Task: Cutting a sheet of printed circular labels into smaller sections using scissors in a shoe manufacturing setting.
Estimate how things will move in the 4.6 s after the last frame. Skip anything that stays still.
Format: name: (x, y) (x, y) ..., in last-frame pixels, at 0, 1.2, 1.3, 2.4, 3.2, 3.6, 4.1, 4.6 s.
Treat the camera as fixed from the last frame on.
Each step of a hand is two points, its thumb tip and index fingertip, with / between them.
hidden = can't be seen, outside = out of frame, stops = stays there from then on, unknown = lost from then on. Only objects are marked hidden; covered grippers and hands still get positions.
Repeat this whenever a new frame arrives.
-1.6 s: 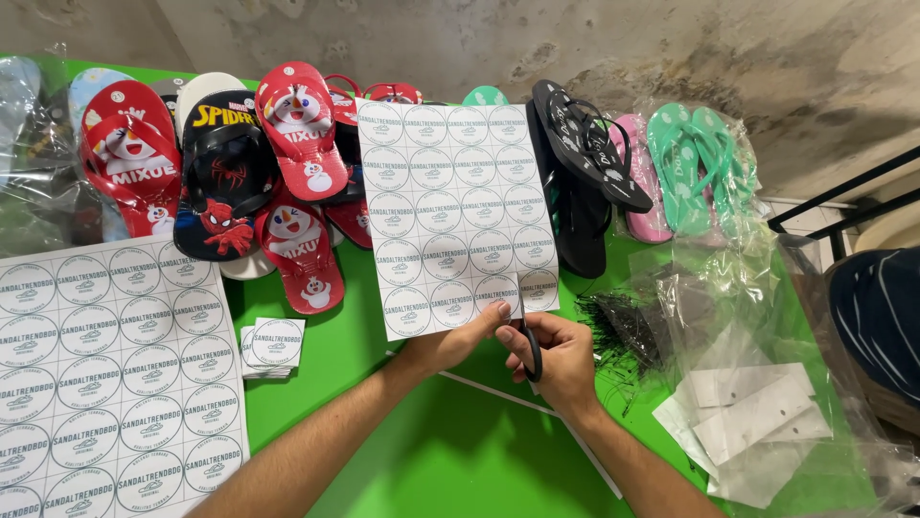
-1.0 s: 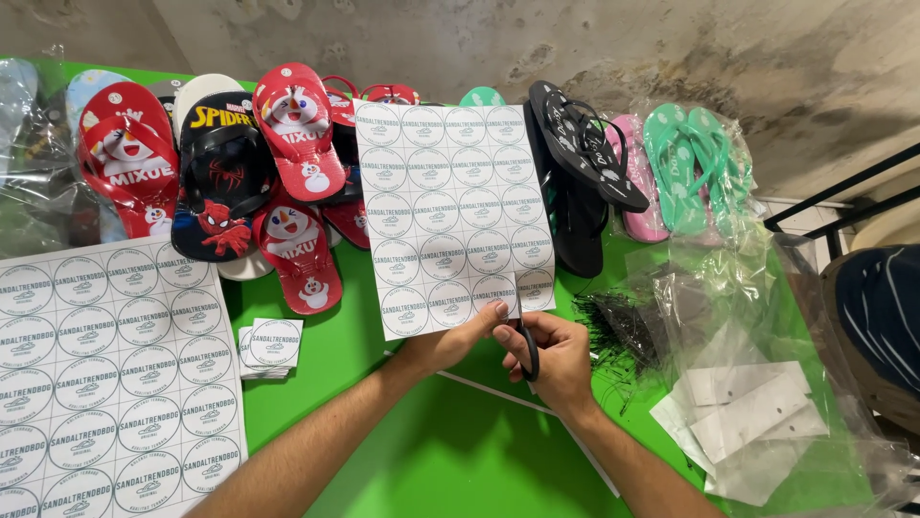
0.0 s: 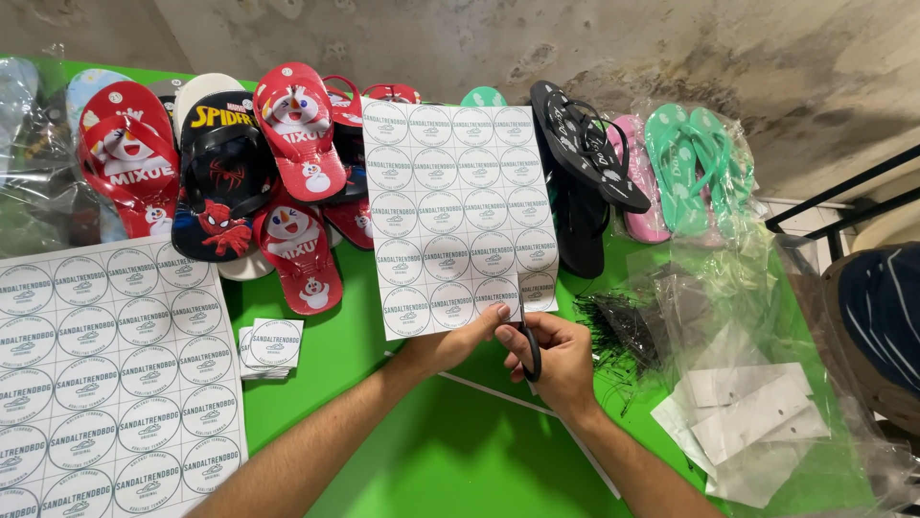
printed label sheet: (460, 216) (469, 221) (473, 223) (503, 228) (492, 212) (488, 205) stops
black-handled scissors: (525, 332) (542, 329) (550, 318) (569, 304) (523, 336) (513, 347) stops
left hand: (505, 302)/(497, 325) (446, 320)/(444, 328) (447, 318)/(438, 324) (494, 309)/(485, 270) (475, 285)/(470, 282) (472, 286)/(462, 273) (485, 301)/(480, 288) (483, 303)/(480, 280)
right hand: (497, 329)/(502, 330) (510, 324)/(516, 317) (518, 314)/(524, 308) (529, 306)/(551, 290) (491, 349)/(499, 331) (491, 369)/(498, 358) (489, 365)/(496, 356) (489, 358)/(494, 353)

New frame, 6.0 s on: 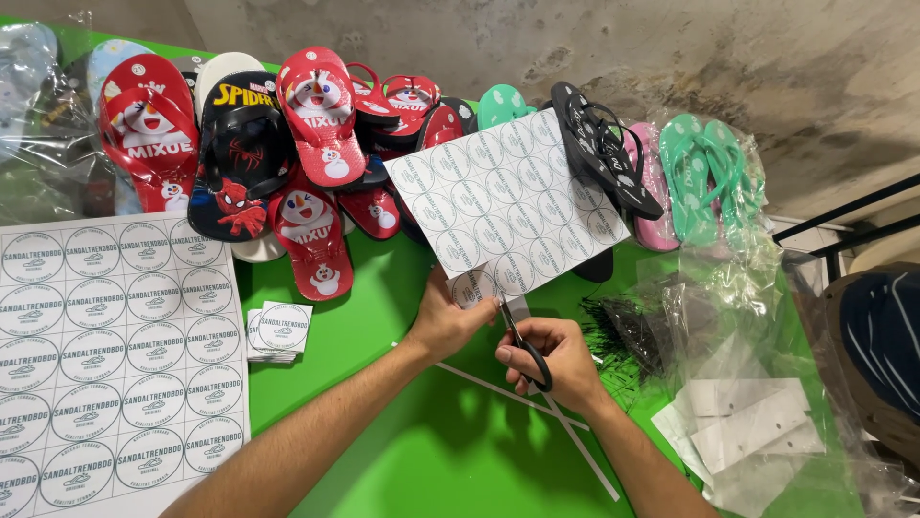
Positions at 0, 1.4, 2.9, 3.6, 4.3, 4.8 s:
left hand: (497, 299)/(492, 271) (493, 297)/(494, 276) (494, 300)/(499, 285) stops

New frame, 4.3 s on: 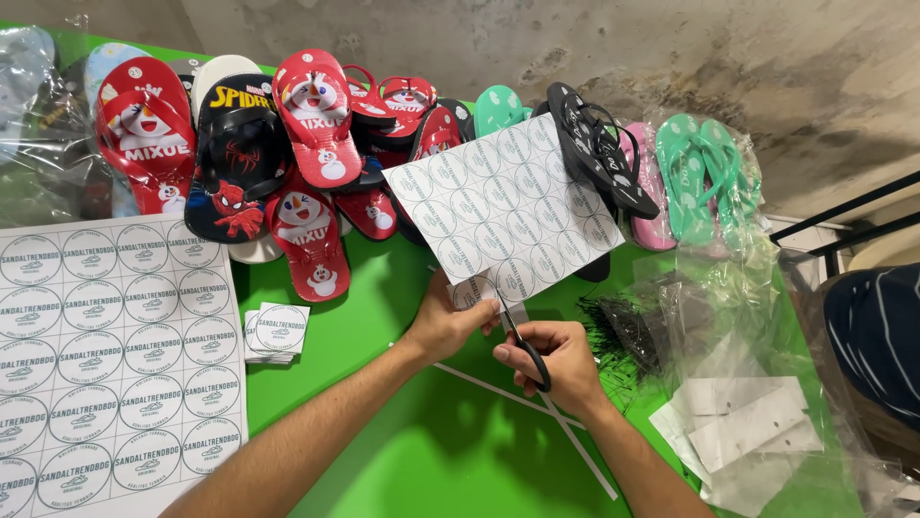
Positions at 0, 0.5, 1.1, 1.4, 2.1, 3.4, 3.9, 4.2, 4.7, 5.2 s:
left hand: (494, 302)/(497, 289) (496, 302)/(497, 290) (501, 303)/(501, 295) (501, 304)/(501, 300) (502, 309)/(504, 306) (506, 314)/(508, 309) (490, 291)/(477, 275) (488, 293)/(480, 273) (490, 293)/(483, 265) (495, 292)/(490, 266)

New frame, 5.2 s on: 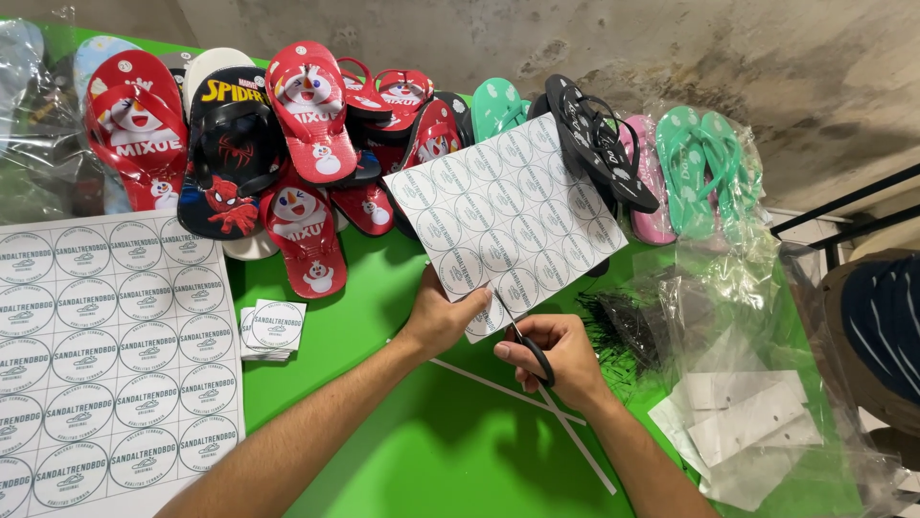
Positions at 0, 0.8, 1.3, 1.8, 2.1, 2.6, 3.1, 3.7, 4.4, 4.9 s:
black-handled scissors: (520, 337) (522, 338) (521, 338) (522, 337) (522, 338) (522, 337) (522, 338) (522, 337) (549, 336) (583, 300)
small square label: hidden hidden hidden hidden hidden hidden hidden (491, 319) (480, 341) (480, 341)
left hand: (492, 287)/(487, 262) (492, 287)/(491, 258) (489, 290)/(490, 257) (493, 292)/(495, 265) (494, 293)/(497, 268) (495, 295)/(496, 272) (497, 294)/(495, 269) (494, 292)/(493, 266) (500, 305)/(494, 272) (443, 249)/(494, 249)
right hand: (496, 350)/(505, 348) (495, 348)/(505, 348) (496, 350)/(506, 348) (496, 350)/(505, 348) (496, 349)/(505, 348) (496, 349)/(505, 349) (497, 350)/(505, 349) (496, 349)/(507, 347) (514, 338)/(524, 331) (563, 287)/(563, 294)

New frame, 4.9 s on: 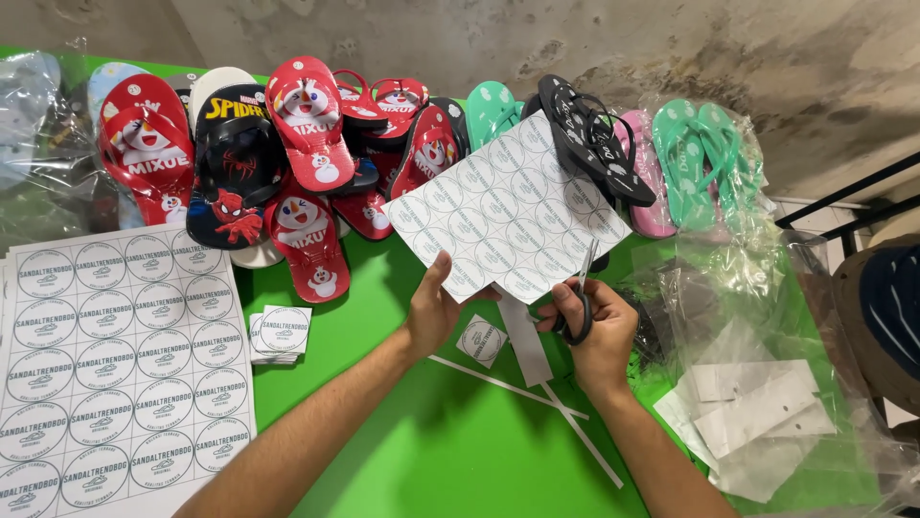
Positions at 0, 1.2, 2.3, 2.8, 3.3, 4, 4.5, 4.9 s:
printed label sheet: (507, 210) (472, 181) (459, 188) (466, 199) (466, 194) (459, 174) (465, 181) (466, 187)
black-handled scissors: (579, 295) (606, 286) (514, 340) (516, 336) (518, 331) (524, 321) (521, 325) (518, 328)
left hand: (440, 250)/(490, 248) (434, 264)/(465, 262) (485, 272)/(486, 308) (491, 287)/(481, 321) (499, 280)/(497, 307) (504, 272)/(500, 304) (506, 276)/(496, 311) (507, 282)/(495, 317)
right hand: (559, 283)/(560, 291) (580, 277)/(585, 262) (489, 352)/(490, 350) (493, 339)/(496, 343) (495, 336)/(500, 336) (498, 330)/(504, 325) (499, 334)/(503, 329) (494, 335)/(497, 332)

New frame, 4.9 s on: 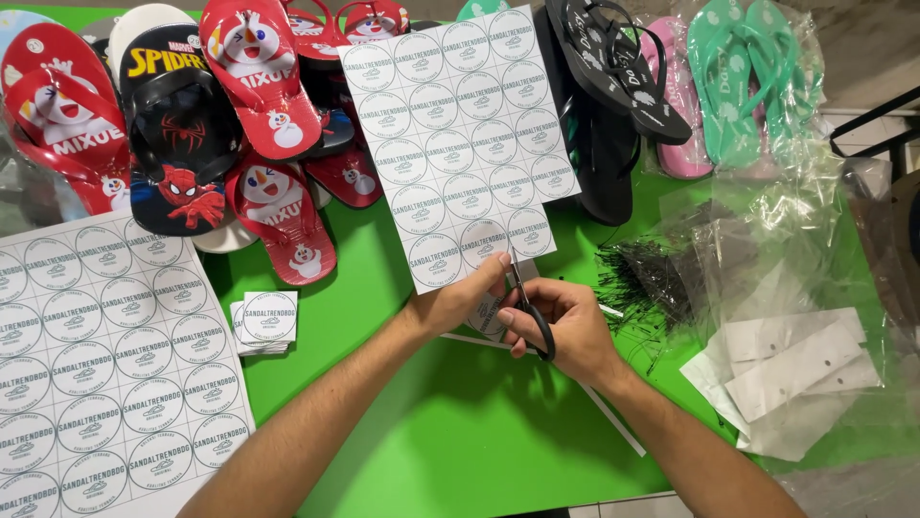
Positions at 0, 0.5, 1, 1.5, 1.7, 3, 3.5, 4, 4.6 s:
printed label sheet: (457, 142) (458, 147) (465, 144) (464, 142) (468, 140) (462, 113) (462, 114) (469, 117) (475, 124)

